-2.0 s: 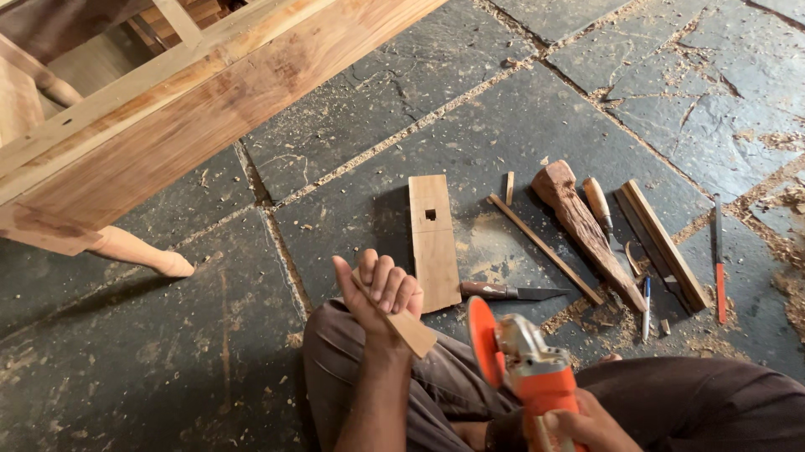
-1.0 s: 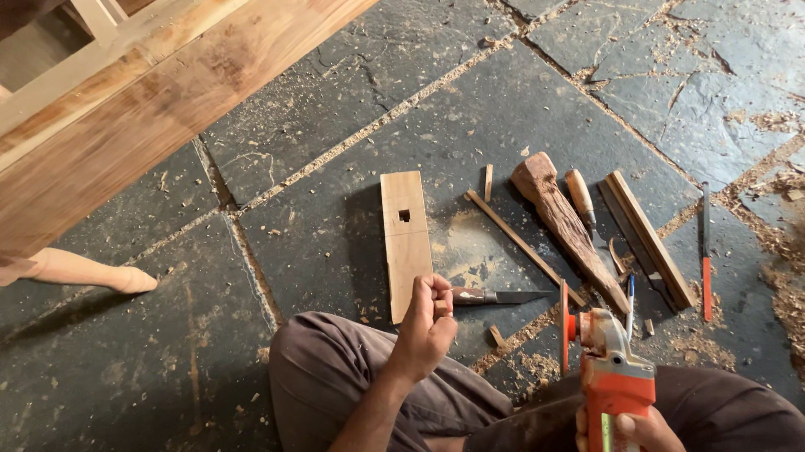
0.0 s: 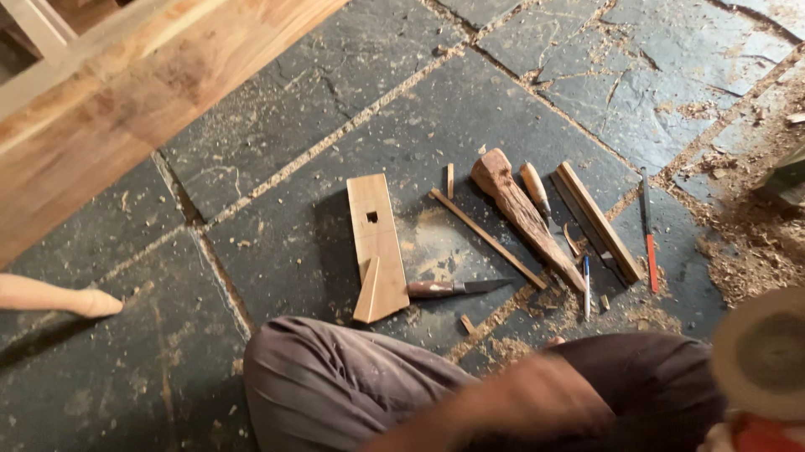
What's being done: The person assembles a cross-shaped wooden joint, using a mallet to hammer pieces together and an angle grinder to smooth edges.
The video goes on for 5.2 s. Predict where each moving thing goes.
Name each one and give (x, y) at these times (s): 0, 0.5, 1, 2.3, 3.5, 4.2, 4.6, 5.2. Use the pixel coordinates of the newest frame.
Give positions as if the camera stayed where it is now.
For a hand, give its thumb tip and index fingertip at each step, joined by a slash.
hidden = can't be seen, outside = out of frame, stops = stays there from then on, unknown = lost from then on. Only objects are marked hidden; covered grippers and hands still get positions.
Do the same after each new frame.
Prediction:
orange angle grinder: (767, 395) (787, 427) outside hidden (804, 432) stops
small tapered wooden wedge: (367, 291) (367, 291) (367, 291) (462, 280) (480, 305) stops
wooden board with square hole: (377, 245) (377, 245) (377, 245) (377, 245) (371, 215) (385, 257) (381, 270) (394, 282)
pair of long wooden sticks: (599, 222) (599, 222) (599, 222) (599, 222) (599, 222) (581, 210) (455, 208) (394, 242)
left hand: (522, 358)/(510, 350) outside/(614, 437) (507, 320)/(506, 316) (439, 245)/(446, 252) (363, 234)/(365, 232) (400, 262)/(393, 242) (397, 261)/(394, 237) (405, 260)/(414, 248)
right hand: (780, 409)/(736, 387) (770, 409)/(735, 393) outside (464, 301)/(462, 299) (588, 269)/(590, 252) (639, 244)/(659, 249) (602, 256)/(597, 250) (562, 293)/(553, 286)

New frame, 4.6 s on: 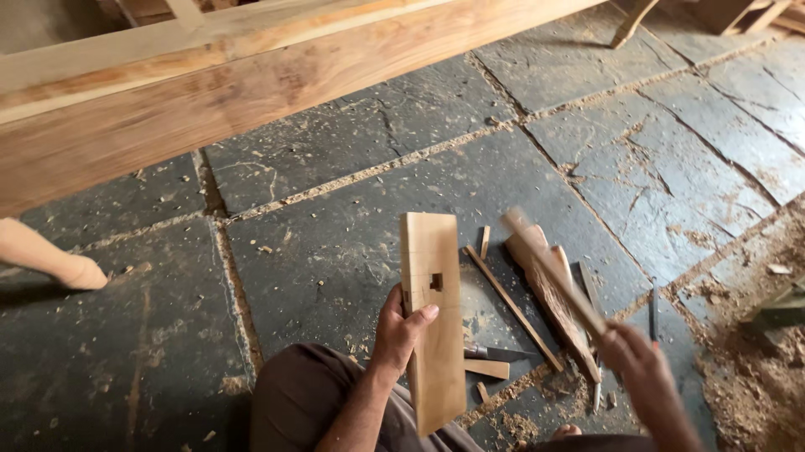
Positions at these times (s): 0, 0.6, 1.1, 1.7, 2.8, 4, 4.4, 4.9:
wooden board with square hole: (434, 320) (445, 335) (481, 358) (464, 331) (492, 351) stops
pair of long wooden sticks: (561, 279) (555, 304) (448, 286) (421, 292) (381, 272) (391, 291) (381, 287) (398, 301)
left hand: (435, 311)/(426, 285) (444, 312)/(445, 299) (474, 338)/(480, 322) (461, 333)/(454, 326) (406, 289)/(383, 258) (424, 310)/(418, 283) (414, 304)/(405, 275) (436, 319)/(430, 291)
right hand: (611, 339)/(601, 332) (580, 370)/(565, 360) (499, 346)/(479, 344) (441, 408)/(489, 352) (529, 396)/(473, 373) (524, 391)/(469, 384) (529, 393)/(469, 389) (535, 394)/(468, 393)

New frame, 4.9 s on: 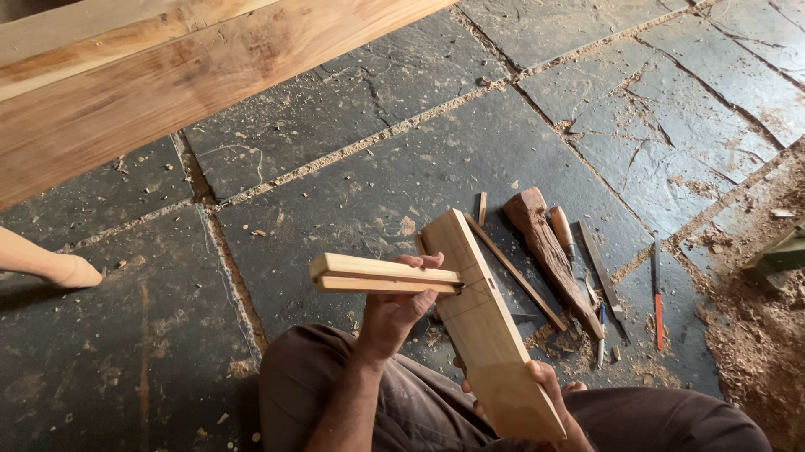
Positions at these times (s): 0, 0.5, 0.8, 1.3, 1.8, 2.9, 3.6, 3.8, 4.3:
small tapered wooden wedge: (506, 332) (506, 332) (506, 332) (506, 332) (477, 334) (508, 338) (514, 330) (516, 327) (529, 307)
wooden board with square hole: (487, 321) (481, 319) (465, 319) (443, 326) (440, 323) (440, 319) (445, 314) stops
pair of long wooden sticks: (387, 276) (396, 282) (419, 283) (411, 292) (398, 290) (402, 284) stops
left hand: (430, 293)/(423, 264) (444, 295)/(443, 277) (442, 287)/(432, 267) (455, 331)/(445, 297) (445, 326)/(414, 285) (447, 327)/(430, 284) (458, 324)/(428, 276) (463, 325)/(428, 273) (462, 323)/(413, 270)
right hand: (534, 361)/(467, 363) (519, 371)/(468, 354) (477, 385)/(460, 335) (446, 384)/(451, 336) (478, 353)/(495, 332) (504, 345)/(514, 329) (537, 353)/(552, 330) (538, 347)/(556, 324) (563, 339)/(569, 310)

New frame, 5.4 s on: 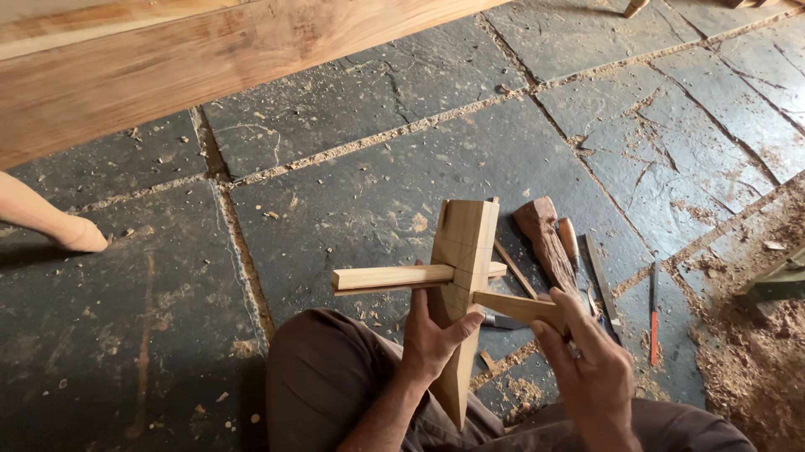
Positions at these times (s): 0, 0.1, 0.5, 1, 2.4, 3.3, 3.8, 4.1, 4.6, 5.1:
small tapered wooden wedge: (521, 309) (521, 308) (519, 307) (525, 311) (552, 320) (599, 338) (571, 361) (556, 373) hidden hidden
wooden board with square hole: (459, 308) (460, 308) (461, 313) (469, 317) (470, 324) (450, 325) (451, 319) (476, 329) (508, 329) (493, 329)
pair of long wooden sticks: (415, 276) (417, 276) (419, 277) (427, 278) (424, 293) (440, 286) (437, 283) (448, 296) (509, 288) (464, 294)
left hand: (478, 318)/(421, 265) (479, 318)/(422, 263) (479, 321)/(442, 271) (486, 327)/(444, 271) (457, 304)/(451, 269) (432, 303)/(439, 287) (428, 298)/(430, 277) (434, 310)/(439, 285) (473, 306)/(465, 269) (458, 310)/(454, 306)
right hand: (540, 328)/(556, 294) (533, 328)/(551, 292) (532, 323)/(553, 285) (527, 320)/(551, 292) (561, 322)/(583, 299) (635, 334)/(640, 304) (476, 386)/(481, 349) (535, 392)/(519, 353) (591, 385)/(550, 364) (539, 379)/(502, 362)

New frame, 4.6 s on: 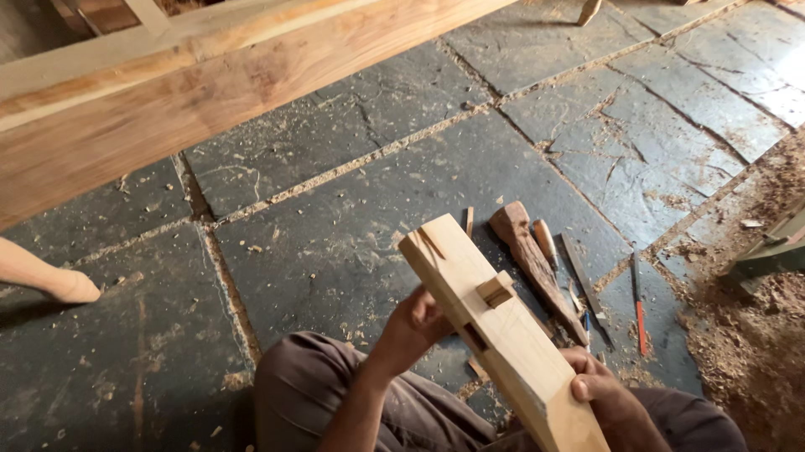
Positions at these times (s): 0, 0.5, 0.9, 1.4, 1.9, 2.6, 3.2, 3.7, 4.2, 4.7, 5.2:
small tapered wooden wedge: hidden hidden hidden hidden hidden hidden (509, 395) (541, 364) (498, 349) (473, 343) (480, 328)
wooden board with square hole: (497, 333) (483, 333) (420, 381) (421, 374) (464, 341) (448, 345) (427, 342) (428, 344) (430, 339) (435, 337) (446, 334)
pair of long wooden sticks: (491, 291) (448, 301) (375, 359) (344, 373) (403, 305) (432, 309) (418, 309) (420, 313) (418, 312) (419, 316) (427, 310)
left hand: (456, 312)/(449, 277) (442, 317)/(440, 313) (381, 347)/(363, 324) (386, 346)/(379, 330) (398, 309)/(407, 292) (405, 306)/(415, 288) (394, 311)/(400, 287) (395, 315)/(394, 287) (400, 314)/(389, 284) (412, 319)/(394, 288) (419, 315)/(408, 281)
right hand: (579, 380)/(543, 363) (531, 379)/(495, 365) (479, 431)/(425, 401) (458, 425)/(433, 391) (483, 405)/(465, 360) (463, 408)/(458, 359) (519, 370)/(510, 336) (572, 353)/(562, 329) (532, 355)/(540, 351) (479, 358)/(494, 332) (488, 342)/(491, 320)

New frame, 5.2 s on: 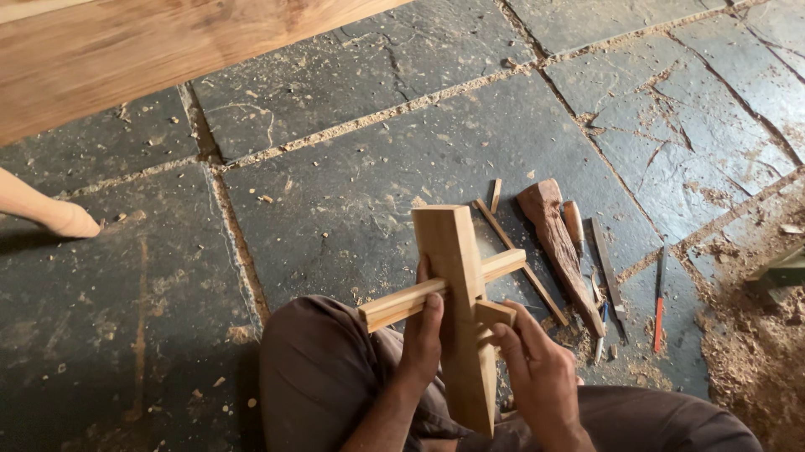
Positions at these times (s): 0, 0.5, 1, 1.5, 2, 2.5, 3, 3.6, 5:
small tapered wooden wedge: (494, 313) (508, 306) (527, 302) (549, 299) (548, 299) (547, 300) (546, 300) (499, 307) (486, 323)
wooden board with square hole: (459, 316) (468, 314) (481, 319) (511, 324) (532, 323) (538, 323) (497, 310) (470, 312) (470, 313)
pair of long wooden sticks: (441, 289) (450, 288) (458, 291) (512, 280) (554, 301) (552, 298) (490, 299) (455, 282) (466, 286)
left hand: (434, 295)/(421, 255) (449, 310)/(427, 260) (452, 322)/(451, 264) (480, 327)/(457, 272) (535, 358)/(517, 296) (540, 365)/(519, 296) (481, 314)/(467, 276) (467, 310)/(457, 287) (474, 329)/(469, 296)
right hand: (503, 329)/(506, 305) (519, 315)/(525, 293) (538, 306)/(542, 283) (526, 318)/(559, 280) (557, 327)/(531, 310) (555, 328)/(532, 305) (523, 318)/(557, 291) (482, 339)/(520, 290) (500, 340)/(489, 322)

